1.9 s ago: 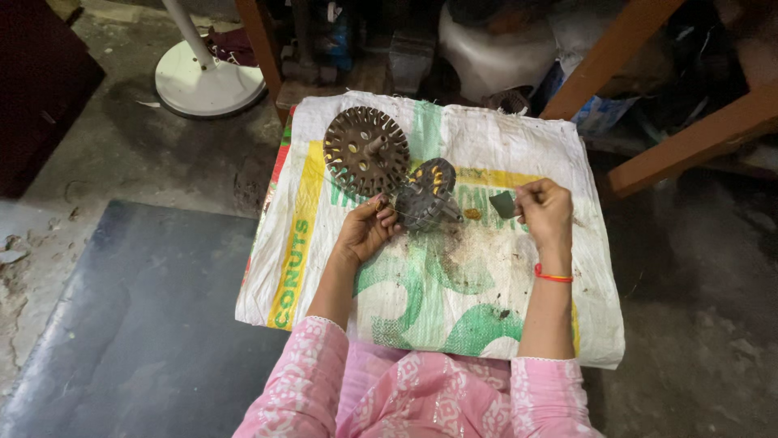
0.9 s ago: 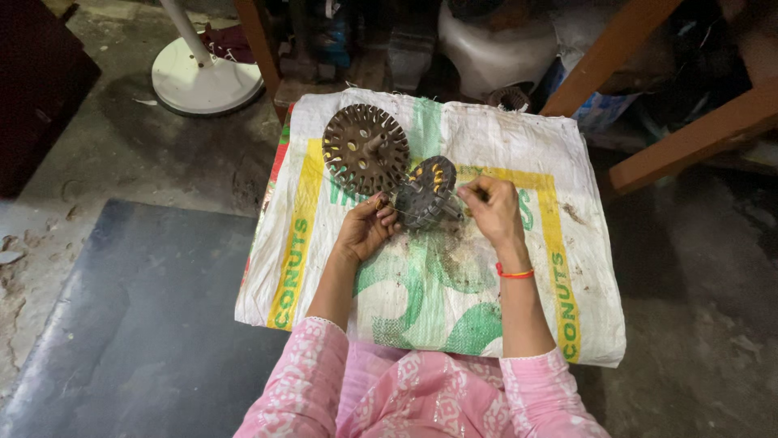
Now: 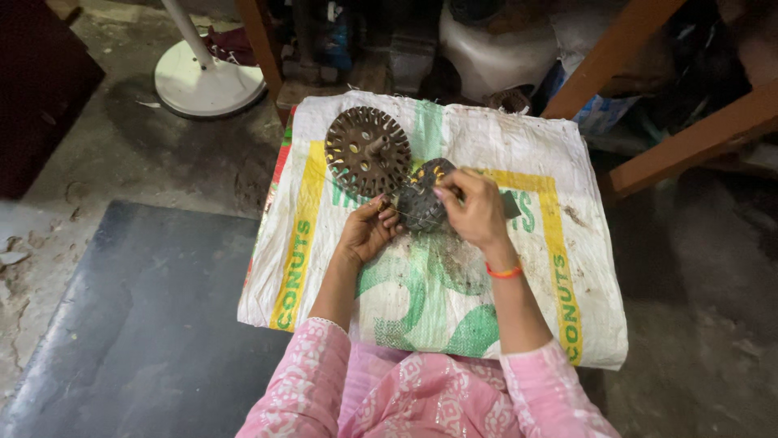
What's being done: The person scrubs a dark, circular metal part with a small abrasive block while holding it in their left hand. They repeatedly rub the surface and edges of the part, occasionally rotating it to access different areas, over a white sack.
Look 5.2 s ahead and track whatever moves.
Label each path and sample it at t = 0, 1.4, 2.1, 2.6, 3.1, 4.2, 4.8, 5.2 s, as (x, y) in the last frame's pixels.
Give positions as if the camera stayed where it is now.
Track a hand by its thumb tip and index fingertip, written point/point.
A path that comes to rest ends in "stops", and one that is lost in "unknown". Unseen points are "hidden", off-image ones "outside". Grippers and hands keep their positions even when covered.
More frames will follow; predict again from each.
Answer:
small yellow wire coil: (387, 204) (387, 205) (408, 233) hidden hidden (441, 234) (436, 234) (444, 238)
left hand: (379, 199)/(383, 204) (381, 200)/(384, 205) (398, 226)/(401, 217) (411, 239)/(414, 233) (429, 235)/(434, 235) (430, 229)/(431, 227) (425, 225)/(427, 229) (431, 231)/(434, 236)
right hand: (435, 187)/(439, 193) (571, 193)/(568, 194) (423, 246)/(437, 226) (424, 247)/(431, 234) (439, 248)/(444, 221) (441, 241)/(438, 242) (438, 252)/(439, 246) (451, 226)/(453, 230)

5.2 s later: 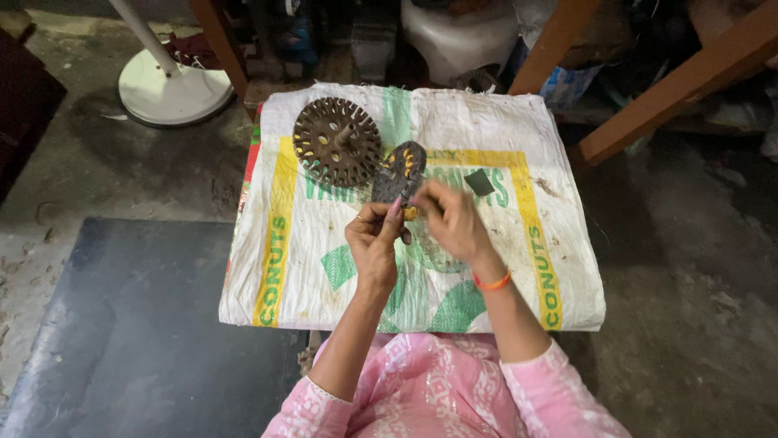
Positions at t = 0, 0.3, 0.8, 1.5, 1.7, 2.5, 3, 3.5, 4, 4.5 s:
small yellow wire coil: (411, 213) (410, 212) (409, 211) (407, 210) (404, 204) (423, 208) (419, 208) (420, 197) (425, 196) (422, 208)
left hand: (397, 207)/(402, 213) (397, 205)/(398, 208) (394, 199)/(394, 204) (395, 202)/(396, 208) (393, 194)/(394, 202) (413, 199)/(413, 205) (407, 198)/(407, 205) (407, 191)/(407, 196) (413, 186)/(416, 192) (411, 197)/(412, 202)
right hand: (415, 200)/(418, 204) (404, 214)/(411, 214) (402, 226)/(406, 225) (416, 190)/(419, 195) (402, 221)/(401, 214) (429, 186)/(431, 192) (429, 184)/(431, 190) (428, 177)/(428, 181) (435, 171)/(435, 178) (423, 179)/(423, 184)

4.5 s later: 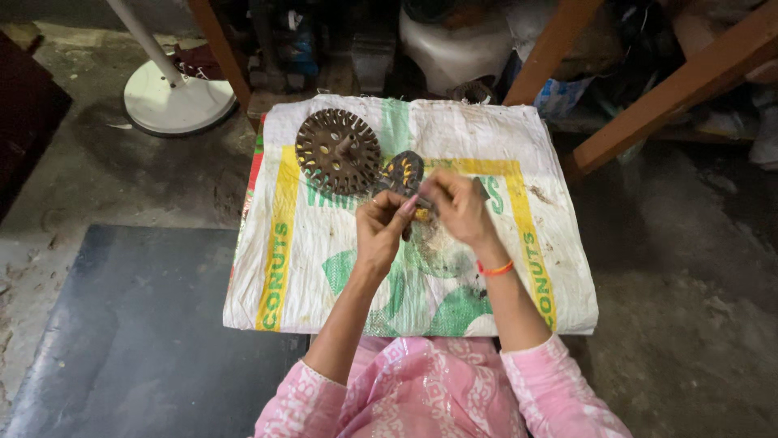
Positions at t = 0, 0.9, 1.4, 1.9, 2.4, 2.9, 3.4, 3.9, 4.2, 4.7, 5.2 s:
small yellow wire coil: (422, 214) (419, 214) (358, 182) (295, 184) (414, 198) (416, 201) (420, 200) (423, 199) (426, 199) (428, 201) (423, 196)
left hand: (411, 203)/(412, 208) (410, 204)/(408, 212) (348, 174)/(351, 182) (268, 166)/(274, 170) (401, 192)/(404, 196) (408, 200)/(411, 200) (410, 201)/(411, 201) (411, 201)/(413, 201) (412, 197)/(416, 196) (416, 199)/(419, 199) (413, 191)/(416, 191)
right hand: (423, 185)/(423, 191) (428, 189)/(433, 196) (447, 213)/(445, 226) (517, 188)/(522, 188) (416, 207)/(418, 206) (427, 196)/(429, 194) (418, 210)/(421, 211) (421, 211)/(422, 210) (421, 209)/(416, 210) (425, 218)/(421, 211) (419, 227)/(423, 223)

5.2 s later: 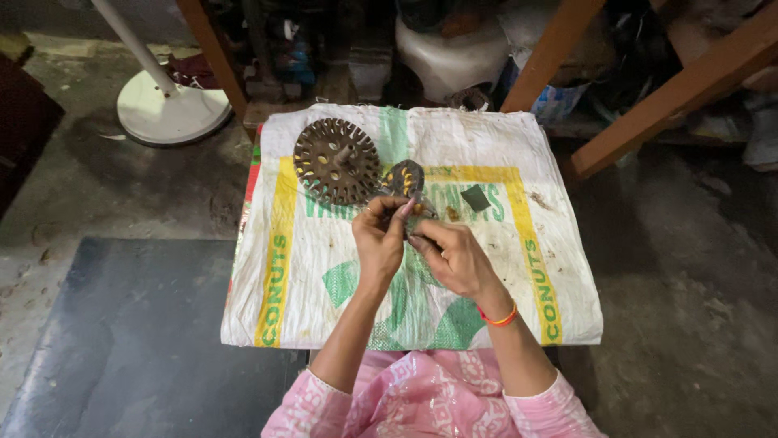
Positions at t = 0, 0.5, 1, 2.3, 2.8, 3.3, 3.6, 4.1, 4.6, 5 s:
left hand: (407, 204)/(410, 203) (412, 204)/(414, 203) (414, 215)/(415, 213) (410, 209)/(413, 206) (415, 214)/(418, 214) (418, 218)/(419, 216) (402, 199)/(404, 199) stops
right hand: (415, 240)/(419, 236) (422, 223)/(426, 224) (431, 221)/(436, 222) (420, 226)/(424, 228) (434, 194)/(442, 201) (432, 199)/(438, 203) (416, 225)/(422, 228) (407, 239)/(418, 247) (407, 235)/(413, 241) (407, 234)/(411, 237)

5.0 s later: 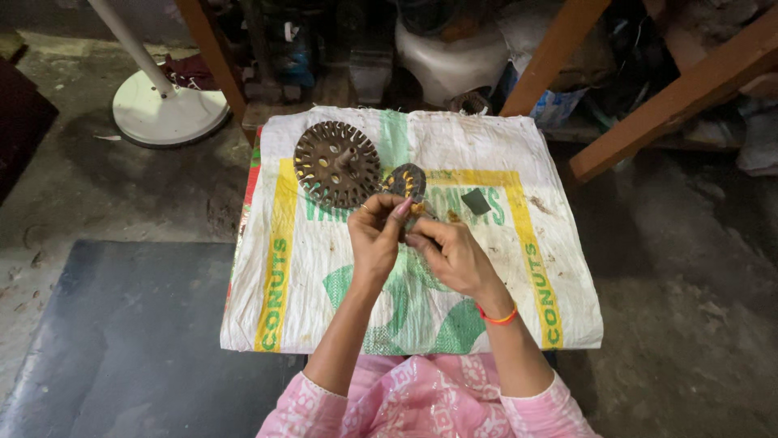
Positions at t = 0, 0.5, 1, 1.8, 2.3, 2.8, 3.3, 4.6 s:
small yellow wire coil: (417, 208) (413, 206) (419, 214) (428, 225) (425, 214) (422, 202) (420, 190) (437, 188)
left hand: (406, 202)/(407, 204) (402, 201)/(405, 201) (408, 209)/(411, 209) (421, 216)/(421, 218) (411, 196)/(412, 196) (410, 188)/(410, 183) (407, 188)/(411, 186) (424, 189)/(425, 184)
right hand: (411, 239)/(414, 241) (410, 236)/(417, 239) (418, 228)/(419, 228) (433, 202)/(440, 205) (424, 193)/(427, 193) (425, 201)/(428, 195) (432, 185)/(422, 187) (438, 195)/(440, 175)

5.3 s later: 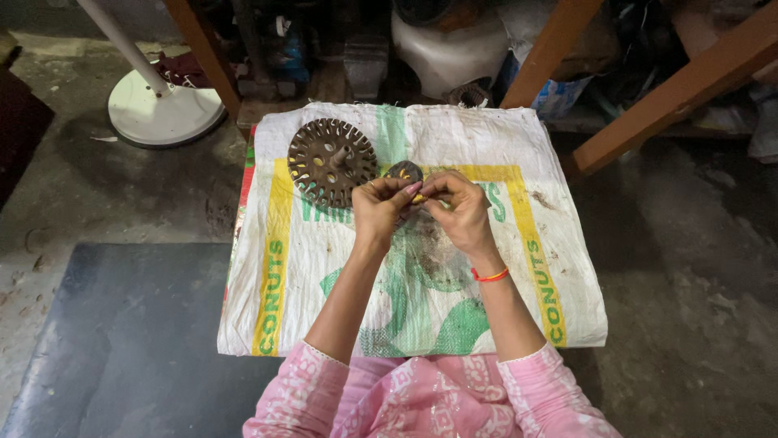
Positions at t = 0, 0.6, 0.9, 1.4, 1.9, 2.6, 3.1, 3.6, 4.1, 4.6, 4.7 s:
dark round motor stator with yellow coils: (405, 173) (405, 173) (405, 173) (397, 200) (395, 198) (392, 197) (390, 199) stops
small yellow wire coil: (418, 198) (427, 193) (440, 191) (429, 194) (427, 193) (428, 199) (414, 230) (428, 202) (424, 215) (425, 178) (413, 181)
left hand: (413, 186)/(413, 183) (415, 191)/(412, 182) (401, 189)/(394, 179) (417, 234)/(385, 191) (398, 237)/(384, 195) stops
right hand: (427, 201)/(423, 194) (421, 201)/(420, 185) (427, 198)/(430, 188) (434, 188)/(435, 185) (427, 196)/(428, 189) (429, 204)/(432, 198) (412, 234)/(413, 220) (432, 206)/(428, 200) (428, 217)/(429, 214) (426, 186)/(427, 175) (415, 189)/(416, 177)

